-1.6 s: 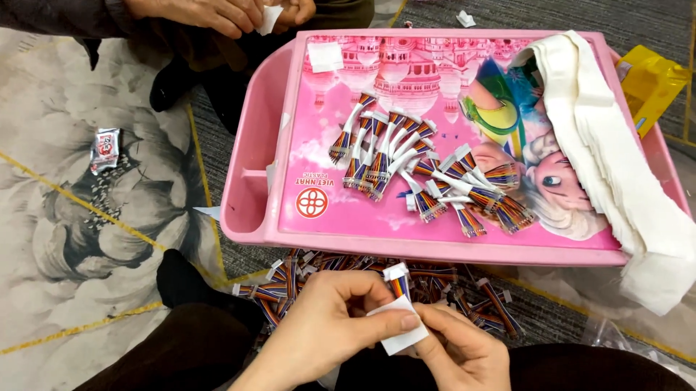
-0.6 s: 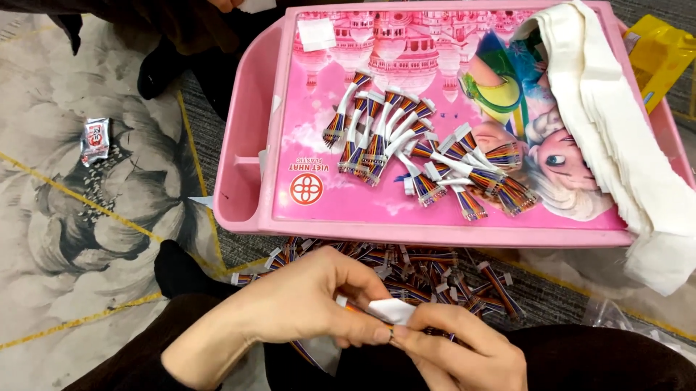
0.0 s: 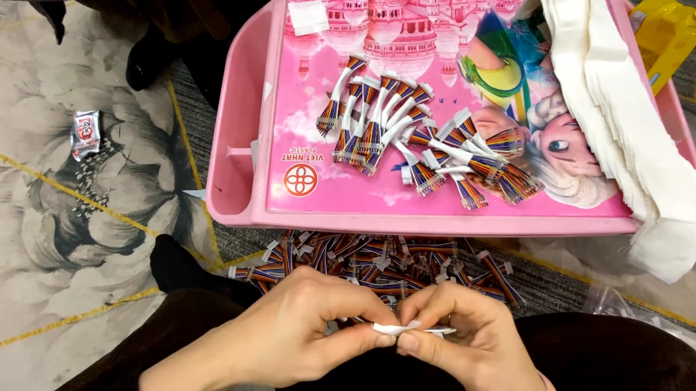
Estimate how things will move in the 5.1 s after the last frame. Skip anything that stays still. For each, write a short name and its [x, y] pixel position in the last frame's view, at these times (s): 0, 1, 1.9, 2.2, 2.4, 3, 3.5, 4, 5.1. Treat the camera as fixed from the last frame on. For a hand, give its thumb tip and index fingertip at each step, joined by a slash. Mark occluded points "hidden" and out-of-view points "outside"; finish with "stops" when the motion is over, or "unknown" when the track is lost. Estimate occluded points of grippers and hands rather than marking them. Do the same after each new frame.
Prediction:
multicolored ribbon cable with white connector: [402, 330] [378, 320] [381, 320] [399, 308] [389, 194] [401, 157] stops
multicolored ribbon cable with white connector: hidden hidden hidden hidden hidden hidden [405, 302] [397, 309] [428, 291]
white square of tape: [396, 328] [376, 320] [381, 320] [400, 309] [389, 194] [402, 153] stops
white square of tape: hidden hidden hidden hidden hidden hidden [226, 235] [226, 235] [379, 294]
left hand: [375, 338]/[384, 338] [365, 331]/[363, 321] [375, 325]/[358, 322] [398, 302]/[400, 306] [398, 172]/[377, 207] [416, 323]/[411, 272] [391, 285]/[404, 263] [396, 315]/[394, 316] [373, 294]/[376, 223]
right hand: [409, 346]/[421, 332] [400, 335]/[392, 318] [387, 331]/[384, 311] [427, 298]/[408, 311] [494, 258]/[503, 253] [465, 267]/[453, 267] [411, 316]/[405, 323] [408, 324]/[393, 330] [437, 309]/[420, 310]

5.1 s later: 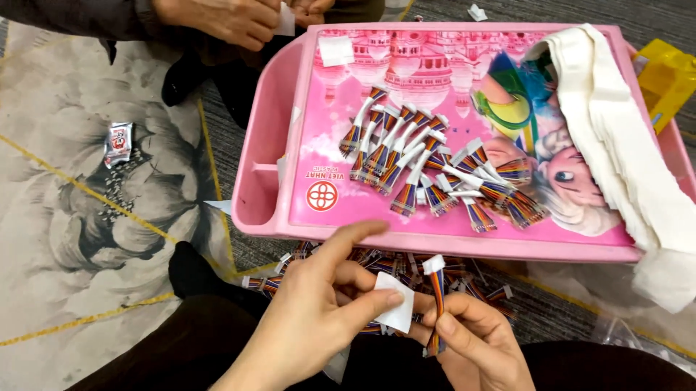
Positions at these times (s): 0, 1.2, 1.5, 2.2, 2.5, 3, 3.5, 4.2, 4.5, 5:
multicolored ribbon cable with white connector: [437, 304] [407, 294] [406, 316] [408, 345] [401, 336] [400, 329] [393, 332] [406, 172] stops
white square of tape: [394, 302] [408, 311] [407, 309] [405, 338] [403, 328] [404, 319] [398, 321] [401, 208] [402, 170] [402, 170]
left hand: [388, 302]/[392, 237] [415, 290]/[398, 302] [385, 358]/[392, 356] [393, 357]/[398, 354] [380, 347]/[384, 340] [384, 333]/[389, 324] [390, 336]/[374, 329] [427, 163]/[402, 177] [423, 237]/[415, 234] [374, 307]/[365, 302]
right hand: [445, 322]/[429, 323] [427, 337]/[428, 322] [423, 344]/[431, 334] [414, 363]/[408, 339] [415, 361]/[409, 339] [412, 350]/[408, 329] [399, 347]/[401, 328] [429, 304]/[428, 288] [409, 311]/[412, 291] [425, 321]/[427, 323]

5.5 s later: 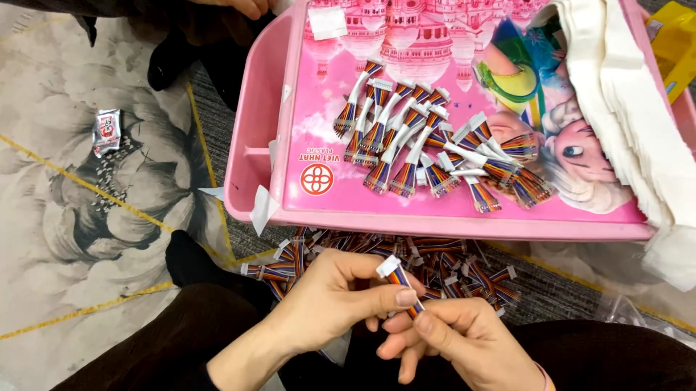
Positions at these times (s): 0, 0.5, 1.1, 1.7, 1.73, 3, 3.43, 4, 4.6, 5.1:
multicolored ribbon cable with white connector: [409, 299] [405, 309] [407, 296] [442, 284] [444, 285] [419, 281] [408, 304] [418, 319] [401, 320] [397, 318]
white square of tape: [262, 209] [262, 209] [262, 209] [393, 271] [400, 272] [404, 300] [412, 290] [411, 318] [401, 322] [396, 318]
left hand: [405, 298]/[417, 293] [399, 285]/[414, 296] [361, 281]/[368, 272] [374, 271]/[370, 256] [385, 273]/[379, 261] [427, 293]/[400, 298] [381, 339]/[386, 337] [393, 334]/[401, 334] [387, 332]/[381, 327] [387, 326]/[384, 318]
right hand: [424, 321]/[389, 333] [419, 329]/[384, 347] [421, 327]/[400, 327] [449, 311]/[425, 306] [452, 312]/[427, 307] [433, 323]/[426, 303] [428, 327]/[436, 320] [424, 341]/[434, 336] [419, 345]/[414, 323] [415, 334]/[411, 322]

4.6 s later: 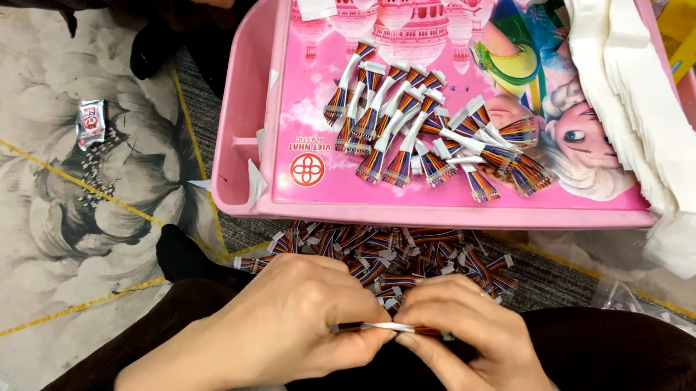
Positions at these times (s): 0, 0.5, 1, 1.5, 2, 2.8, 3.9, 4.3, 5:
multicolored ribbon cable with white connector: [389, 327] [384, 323] [406, 311] [408, 199] [409, 112] stops
multicolored ribbon cable with white connector: hidden hidden hidden hidden hidden hidden [396, 301] [409, 323] [438, 284]
white square of tape: [389, 327] [384, 323] [405, 310] [406, 199] [407, 103] stops
white square of tape: [256, 184] [256, 184] [256, 184] [256, 184] [256, 184] [256, 184] [256, 184] [256, 184] [323, 223]
left hand: [376, 338]/[369, 332] [376, 330]/[373, 322] [407, 330]/[415, 307] [438, 168]/[413, 129] [394, 283]/[390, 281] [369, 262]/[367, 254] [383, 273]/[392, 221] [397, 333]/[400, 325] [313, 243]/[305, 243]
right hand: [411, 346]/[406, 325] [407, 335]/[402, 323] [422, 318]/[402, 319] [427, 280]/[424, 274] [453, 262]/[452, 276] [457, 258]/[445, 256] [406, 314]/[384, 323] [418, 342]/[403, 353] [444, 308]/[424, 299]

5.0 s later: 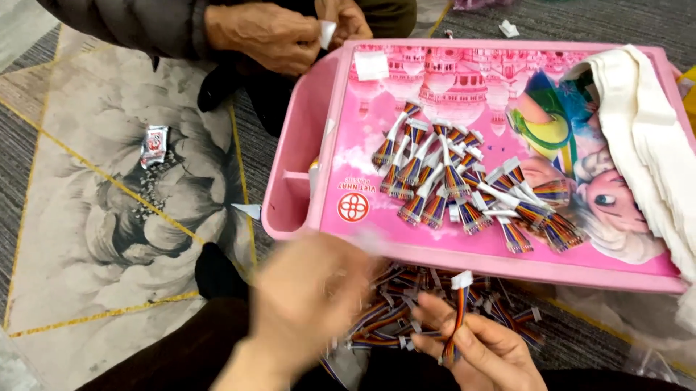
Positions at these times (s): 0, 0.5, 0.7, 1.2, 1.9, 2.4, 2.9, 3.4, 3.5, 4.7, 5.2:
multicolored ribbon cable with white connector: [459, 315] [483, 310] [476, 306] [478, 314] [451, 304] [445, 311] [437, 340] [423, 341] [419, 339] [416, 341] [412, 341]
white square of tape: [368, 243] [457, 320] [433, 271] [438, 303] [435, 314] [444, 313] [431, 334] [422, 341] [417, 339] stops
left hand: [355, 261]/[349, 260] [437, 327]/[412, 278] [425, 290]/[426, 279] [424, 309]/[430, 304] [445, 317]/[437, 323] [426, 296]/[418, 328] [416, 347]/[418, 347] [405, 352]/[410, 345] [409, 346]/[404, 342] [404, 346]/[393, 342] [406, 341]/[390, 335]
right hand: [464, 339]/[445, 328] [484, 327]/[464, 324] [484, 319]/[462, 309] [487, 334]/[463, 316] [460, 342]/[441, 314] [456, 340]/[459, 328] [436, 364]/[447, 357] [434, 362]/[427, 345] [428, 363]/[427, 344] [418, 357]/[414, 344] [419, 359]/[410, 345]

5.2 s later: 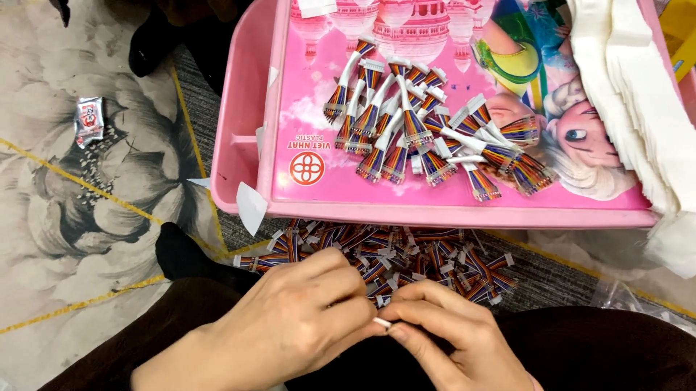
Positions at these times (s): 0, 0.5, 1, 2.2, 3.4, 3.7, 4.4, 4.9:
multicolored ribbon cable with white connector: [382, 323] [415, 245] [443, 72] stops
multicolored ribbon cable with white connector: hidden hidden hidden [426, 300] [433, 280] [421, 293] [429, 283] [419, 286]
white square of tape: [382, 323] [413, 238] [443, 63] stops
white square of tape: [251, 207] [251, 207] [251, 207] [251, 207] [246, 207] [384, 270] [420, 329] [406, 298]
left hand: [376, 322]/[358, 318] [421, 253]/[408, 267] [429, 296]/[415, 286] [412, 282]/[427, 251] [232, 229]/[222, 227] [356, 298]/[354, 289] [411, 319]/[407, 318] [417, 299]/[407, 299]
right hand: [394, 334]/[385, 321] [448, 288]/[423, 278] [520, 257]/[504, 257] [424, 310]/[408, 320] [446, 297]/[426, 284] [432, 312]/[410, 307] [441, 305]/[434, 282] [438, 318]/[419, 288]

